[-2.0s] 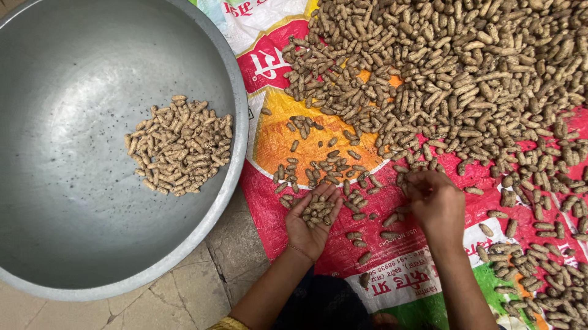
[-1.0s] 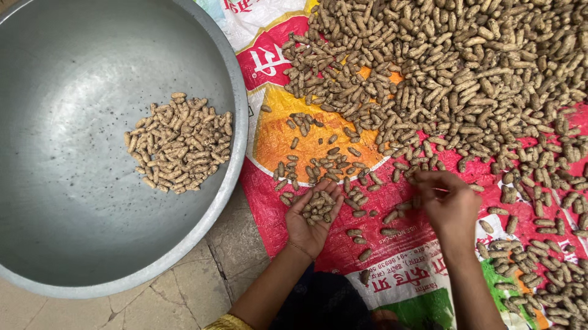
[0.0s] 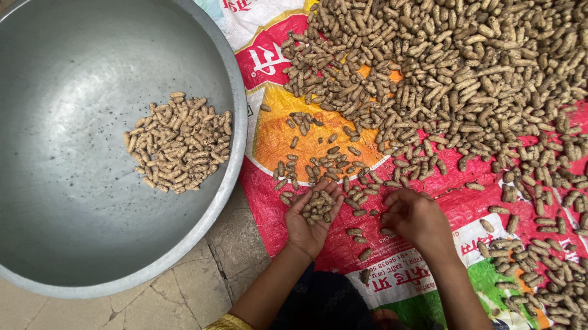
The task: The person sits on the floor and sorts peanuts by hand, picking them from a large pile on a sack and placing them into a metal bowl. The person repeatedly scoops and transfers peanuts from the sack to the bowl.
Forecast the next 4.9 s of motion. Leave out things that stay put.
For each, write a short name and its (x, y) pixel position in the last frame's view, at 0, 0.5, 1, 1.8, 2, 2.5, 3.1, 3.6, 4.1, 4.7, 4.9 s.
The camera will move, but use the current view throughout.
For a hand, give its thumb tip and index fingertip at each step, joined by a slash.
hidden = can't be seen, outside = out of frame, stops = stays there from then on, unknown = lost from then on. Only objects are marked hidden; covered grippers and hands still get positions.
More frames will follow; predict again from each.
right hand: (385, 220)/(388, 206) (387, 229)/(384, 210) (358, 203)/(353, 198) (375, 200)/(375, 193) (380, 201)/(379, 192) (378, 202)/(377, 188) (378, 205)/(376, 191) (378, 204)/(379, 192) (338, 221)/(334, 202) (379, 210)/(376, 193) (369, 215)/(371, 200)

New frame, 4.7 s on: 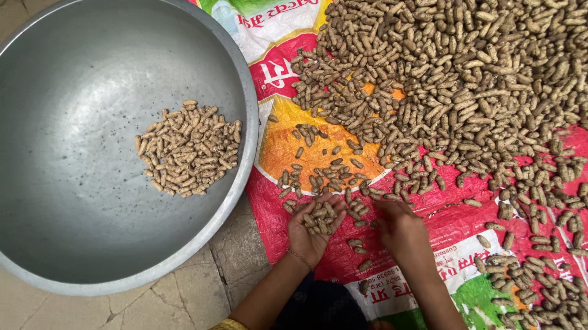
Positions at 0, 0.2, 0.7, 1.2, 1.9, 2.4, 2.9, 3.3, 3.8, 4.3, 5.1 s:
right hand: (380, 220)/(377, 203) (371, 225)/(373, 210) (354, 225)/(366, 220) (356, 221)/(366, 221) (390, 218)/(388, 205) (357, 255)/(359, 236) (383, 221)/(380, 204) (379, 225)/(383, 214) (372, 225)/(367, 208) (366, 231)/(362, 218) (422, 202)/(418, 191)

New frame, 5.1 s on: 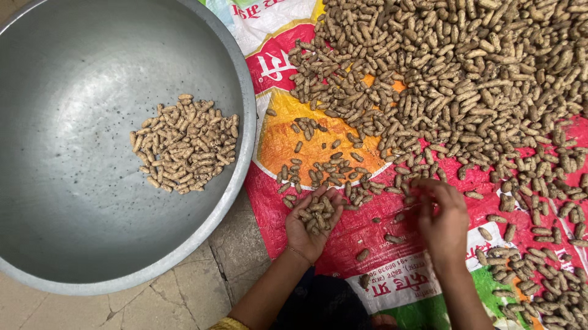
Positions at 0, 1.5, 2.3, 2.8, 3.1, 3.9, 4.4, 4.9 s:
right hand: (424, 196)/(420, 184) (394, 191)/(390, 185) (383, 191)/(378, 193) (374, 197)/(380, 192) (389, 189)/(384, 191) (363, 194)/(375, 184) (405, 180)/(393, 202) (351, 198)/(354, 187)

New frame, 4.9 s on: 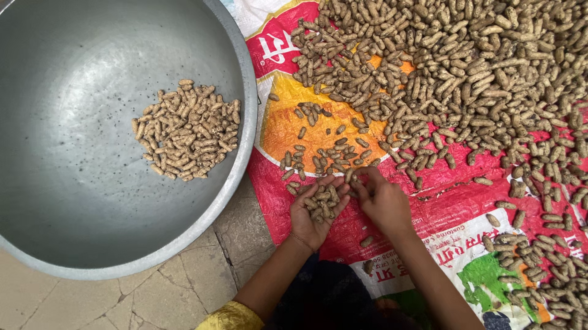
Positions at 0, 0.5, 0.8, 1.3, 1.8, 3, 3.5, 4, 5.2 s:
handful of peanuts: (322, 203) (322, 203) (322, 202) (322, 200) (322, 201) (321, 201) (309, 206) stops
small handful of peanuts: (403, 192) (402, 191) (402, 190) (391, 198) hidden (392, 201) (388, 202) (379, 197) hidden
left hand: (314, 184)/(333, 176) (315, 185)/(333, 178) (314, 183)/(331, 176) (314, 183)/(332, 176) (314, 182)/(331, 176) (313, 183)/(331, 175) (299, 188)/(315, 178) (294, 188)/(312, 178) (299, 186)/(316, 178)
right hand: (355, 185)/(359, 174) (377, 172)/(380, 165) (409, 168)/(392, 180) (384, 173)/(371, 173) (357, 192)/(367, 181) (382, 171)/(366, 174) (381, 176)/(363, 180) (357, 190)/(362, 175) (366, 172)/(365, 162)

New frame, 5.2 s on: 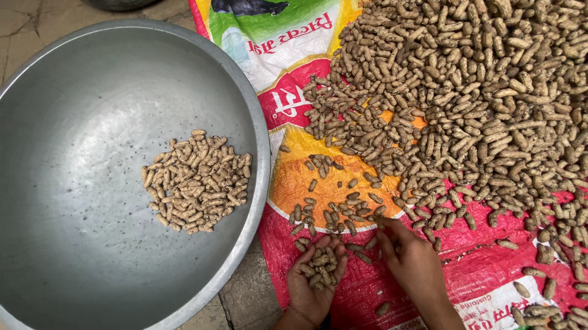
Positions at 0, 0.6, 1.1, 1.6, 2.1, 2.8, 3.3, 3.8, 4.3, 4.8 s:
small handful of peanuts: hidden hidden hidden hidden hidden hidden (398, 222) (406, 227) (415, 231) (424, 236)
right hand: (382, 236)/(380, 223) (358, 228)/(358, 217) (382, 234)/(370, 235) (376, 208)/(384, 198) (372, 210)/(376, 200) (358, 207)/(361, 203) (390, 194)/(376, 195) (366, 208)/(366, 193) (344, 218)/(342, 207) (430, 210)/(420, 224)

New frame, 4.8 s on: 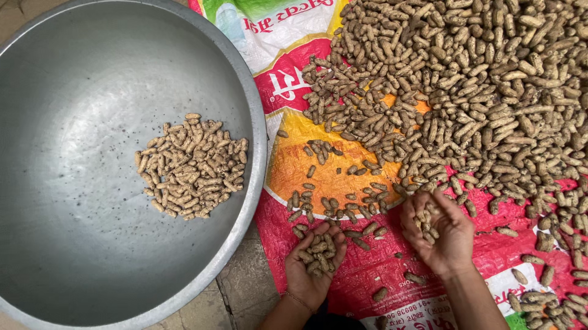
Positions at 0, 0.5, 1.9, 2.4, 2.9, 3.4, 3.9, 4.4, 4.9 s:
handful of peanuts: (318, 255) (318, 256) (233, 229) hidden hidden hidden hidden hidden hidden
small handful of peanuts: (425, 224) hidden (246, 225) hidden hidden hidden hidden hidden hidden
left hand: (310, 233)/(328, 225) (309, 234)/(327, 227) (200, 218)/(220, 193) (126, 216)/(167, 185) (302, 248)/(309, 226) (289, 218)/(286, 201) (323, 223)/(310, 199) (335, 228)/(323, 202) (322, 218)/(314, 204)
right hand: (433, 197)/(422, 211) (377, 222)/(370, 198) (252, 191)/(239, 185) (256, 157)/(241, 142) (338, 211)/(330, 202) (337, 222)/(326, 211) (325, 230)/(312, 217) (349, 210)/(349, 199) (359, 212)/(353, 194)

